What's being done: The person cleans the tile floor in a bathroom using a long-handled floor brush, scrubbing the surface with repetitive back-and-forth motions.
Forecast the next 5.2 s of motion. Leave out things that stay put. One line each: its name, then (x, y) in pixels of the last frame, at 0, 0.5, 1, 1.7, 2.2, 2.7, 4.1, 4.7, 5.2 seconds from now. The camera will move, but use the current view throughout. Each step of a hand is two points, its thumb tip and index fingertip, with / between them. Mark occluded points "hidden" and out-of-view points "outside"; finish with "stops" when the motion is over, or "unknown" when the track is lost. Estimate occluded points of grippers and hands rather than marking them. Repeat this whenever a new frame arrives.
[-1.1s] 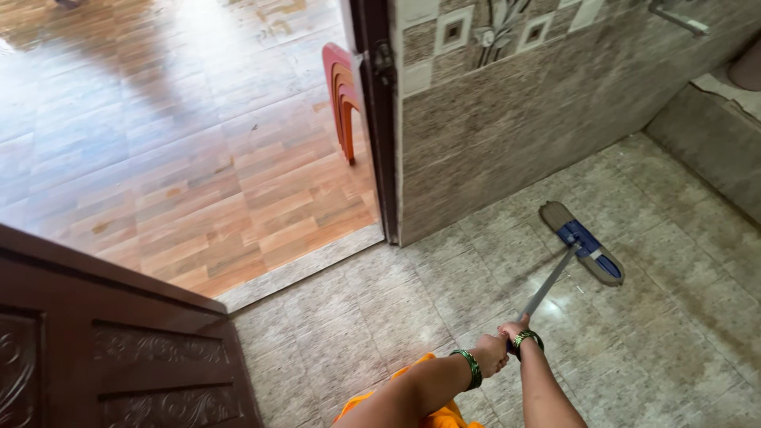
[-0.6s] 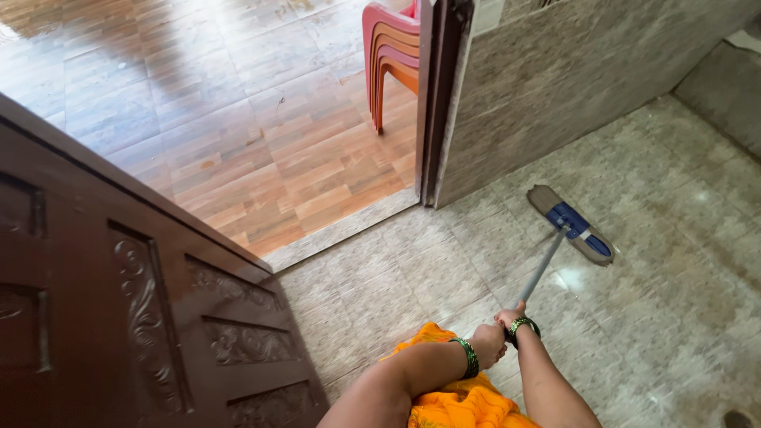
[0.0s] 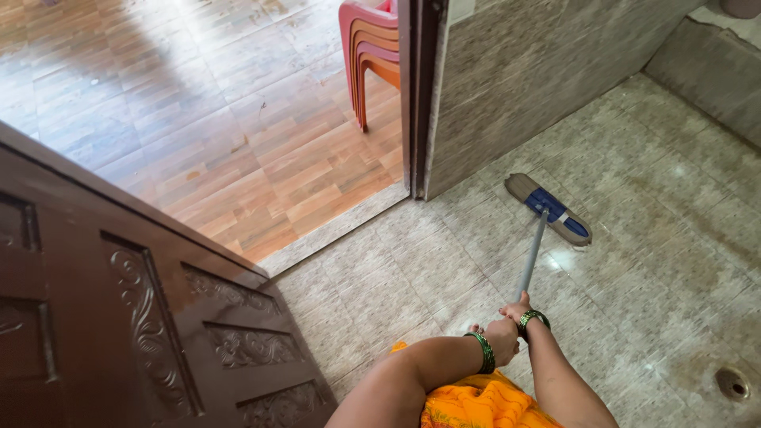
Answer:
blue and grey long-handled floor brush: (543, 219) (587, 181) (592, 169) (535, 211) (569, 194) (617, 163) (570, 207) (607, 188) (614, 188)
left hand: (513, 320)/(519, 332) (562, 277)/(572, 290) (547, 266)/(556, 284) (513, 320)/(523, 341) (521, 312)/(543, 326) (596, 265)/(604, 281) (529, 313)/(524, 318) (586, 277)/(574, 292) (590, 285)/(582, 299)
right hand: (498, 309)/(526, 285) (545, 276)/(567, 256) (529, 268)/(556, 244) (495, 313)/(521, 284) (519, 304)/(547, 276) (570, 264)/(592, 239) (508, 296)/(542, 278) (543, 276)/(570, 260) (552, 279)/(579, 264)

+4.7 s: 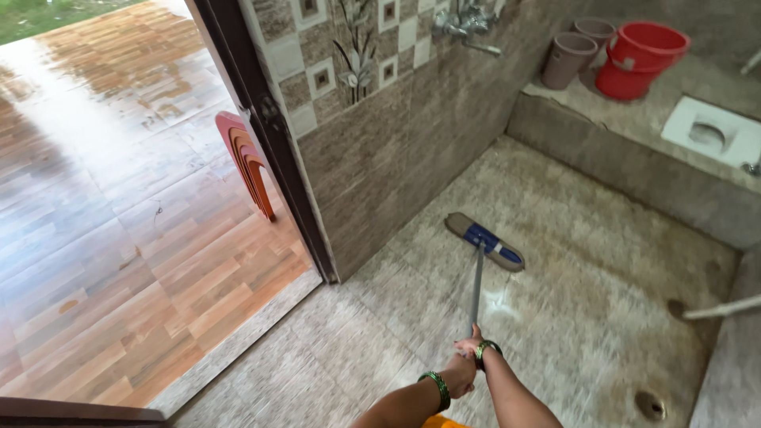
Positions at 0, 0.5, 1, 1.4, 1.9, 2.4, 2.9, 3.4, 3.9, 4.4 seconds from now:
blue and grey long-handled floor brush: (482, 250) (486, 249) (451, 300) (458, 313) (493, 276) (513, 266) (484, 304) (481, 325) (521, 270) (547, 253)
left hand: (474, 344)/(470, 360) (481, 351)/(479, 366) (444, 423)/outside outside (492, 405)/(487, 410) (503, 395)/(498, 406) outside outside (499, 394)/(498, 411) (529, 362)/(528, 379)
right hand: (450, 342)/(474, 319) (456, 345)/(479, 322) (422, 408)/(452, 392) (430, 427)/(451, 420) (466, 385)/(484, 378) (475, 376)/(483, 376) (438, 418)/(442, 421) outside (475, 374)/(485, 380) (501, 345)/(510, 355)

